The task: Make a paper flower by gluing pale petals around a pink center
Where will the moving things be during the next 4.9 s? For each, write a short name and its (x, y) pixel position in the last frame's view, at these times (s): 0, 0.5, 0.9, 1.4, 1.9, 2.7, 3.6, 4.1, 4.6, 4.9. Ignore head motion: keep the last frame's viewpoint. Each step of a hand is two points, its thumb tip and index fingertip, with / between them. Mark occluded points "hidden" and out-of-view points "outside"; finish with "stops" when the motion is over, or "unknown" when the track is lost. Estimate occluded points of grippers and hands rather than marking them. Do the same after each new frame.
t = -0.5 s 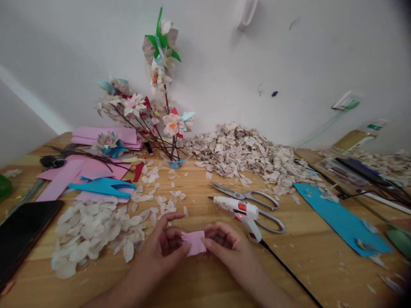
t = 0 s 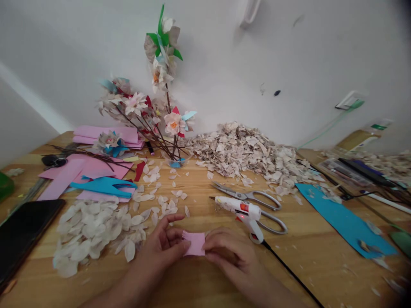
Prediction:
left hand: (191, 241)/(183, 218) (191, 241)/(183, 221) (191, 243)/(184, 221) (193, 243)/(183, 222) (193, 242)/(184, 223) (199, 254)/(185, 225) (200, 250)/(183, 221) (197, 242)/(181, 217) (197, 241)/(181, 215) (200, 245)/(182, 217)
right hand: (207, 253)/(201, 255) (207, 254)/(199, 257) (206, 252)/(200, 255) (207, 253)/(200, 257) (205, 257)/(200, 259) (203, 243)/(208, 249) (202, 243)/(207, 244) (203, 240)/(208, 241) stops

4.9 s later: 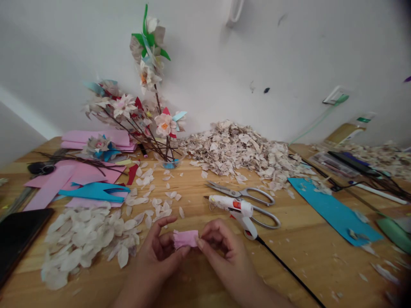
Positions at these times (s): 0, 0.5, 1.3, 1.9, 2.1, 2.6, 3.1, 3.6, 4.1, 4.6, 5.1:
small fringed pink paper piece: (186, 239) (184, 240) (185, 243) (186, 246) (185, 245) (184, 245) (184, 250) (184, 250) (183, 247) (189, 241) (189, 248)
left hand: (193, 246)/(176, 219) (190, 245)/(177, 222) (183, 246)/(184, 227) (189, 250)/(181, 224) (190, 248)/(180, 222) (194, 251)/(178, 218) (196, 256)/(175, 220) (196, 255)/(174, 218) (193, 246)/(175, 217) (187, 254)/(189, 241) (180, 249)/(189, 251)
right hand: (198, 239)/(202, 244) (202, 249)/(195, 248) (203, 255)/(192, 256) (203, 253)/(192, 258) (202, 252)/(193, 256) (202, 244)/(198, 252) (199, 248)/(197, 255) (200, 248)/(201, 256) (198, 246)/(197, 247) (201, 238)/(201, 245) (200, 243)/(199, 248)

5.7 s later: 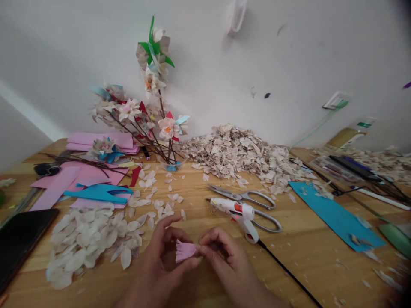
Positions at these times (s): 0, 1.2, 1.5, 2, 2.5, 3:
small fringed pink paper piece: (186, 251) (189, 248) (188, 247) (193, 253) (194, 259) (183, 256)
left hand: (193, 252)/(180, 221) (194, 248)/(178, 224) (191, 248)/(182, 233) (192, 249)/(187, 231) (192, 259)/(184, 241) (191, 252)/(174, 230)
right hand: (201, 245)/(202, 250) (207, 246)/(207, 246) (210, 256)/(194, 254) (211, 255)/(197, 259) (208, 258)/(195, 269) (198, 252)/(197, 261)

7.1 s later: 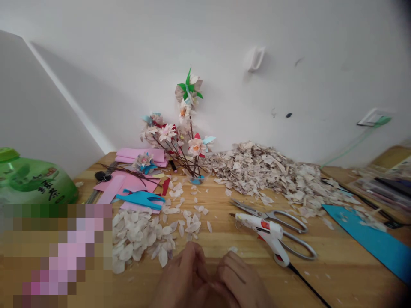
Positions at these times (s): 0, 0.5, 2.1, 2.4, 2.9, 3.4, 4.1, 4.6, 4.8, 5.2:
small fringed pink paper piece: hidden hidden (202, 247) (201, 247) (197, 242) (192, 244) (194, 251) (164, 218) stops
left hand: (197, 285)/(202, 267) (193, 284)/(202, 272) (204, 258)/(207, 262) (201, 259)/(201, 261) (202, 249)/(203, 256) (202, 250)/(204, 249) (202, 260)/(206, 264) (178, 224)/(177, 222) (175, 222)/(176, 221) (171, 226)/(174, 221)
right hand: (213, 276)/(216, 291) (214, 279)/(217, 291) (203, 251)/(203, 258) (207, 252)/(192, 258) (206, 250)/(197, 259) (205, 259)/(196, 265) (197, 262)/(200, 278) (210, 257)/(212, 271) (223, 246)/(232, 270) (247, 290)/(250, 295)

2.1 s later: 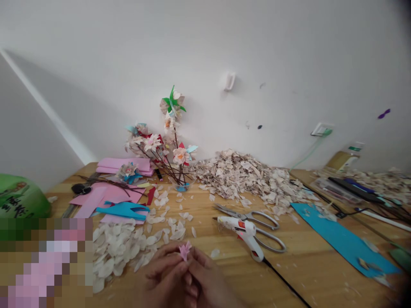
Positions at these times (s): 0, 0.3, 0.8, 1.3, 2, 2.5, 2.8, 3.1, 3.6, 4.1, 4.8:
small fringed pink paper piece: (185, 252) (184, 251) (181, 248) (176, 250) (178, 257) (148, 226) (147, 226) (148, 226) (132, 218) (135, 223) (163, 240)
small bunch of loose pale petals: (173, 228) (173, 228) (173, 228) (173, 228) (173, 228) (173, 228) (173, 228) (173, 228) (173, 228) (170, 227) (175, 238)
left hand: (186, 261)/(189, 266) (182, 262)/(183, 265) (184, 254)/(186, 260) (185, 254)/(187, 254) (185, 264)/(189, 268) (162, 231)/(161, 230) (159, 229)/(160, 229) (156, 235)/(159, 229) (145, 221)/(142, 230) (147, 224)/(145, 232) (163, 243)/(166, 250)
right hand: (185, 254)/(186, 263) (188, 255)/(175, 264) (188, 254)/(181, 265) (187, 263)/(179, 272) (181, 268)/(183, 283) (193, 261)/(195, 275) (204, 248)/(213, 271) (228, 289)/(229, 294) (187, 252)/(191, 254) (169, 257)/(167, 254) (180, 221)/(177, 215)

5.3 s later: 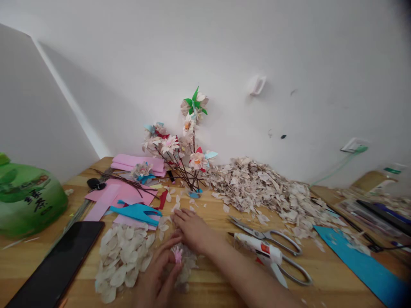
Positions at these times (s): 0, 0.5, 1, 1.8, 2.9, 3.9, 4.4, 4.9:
small fringed pink paper piece: (178, 255) (174, 249) (180, 255) (176, 248) (172, 246) (172, 247) (177, 249) (176, 248)
small bunch of loose pale petals: (187, 259) (186, 253) (189, 245) (190, 255) stops
left hand: (179, 260)/(183, 265) (178, 252)/(182, 243) (180, 262)/(184, 260) (182, 254)/(179, 264) (180, 254)/(178, 248) (182, 252)/(181, 258) (184, 256)/(184, 262) (182, 256)/(181, 265)
right hand: (174, 234)/(170, 218) (195, 230)/(185, 217) (203, 287)/(191, 263) (212, 281)/(199, 267) (207, 259)/(197, 253) (210, 267)/(198, 256) (213, 264)/(202, 252) (200, 292)/(186, 275)

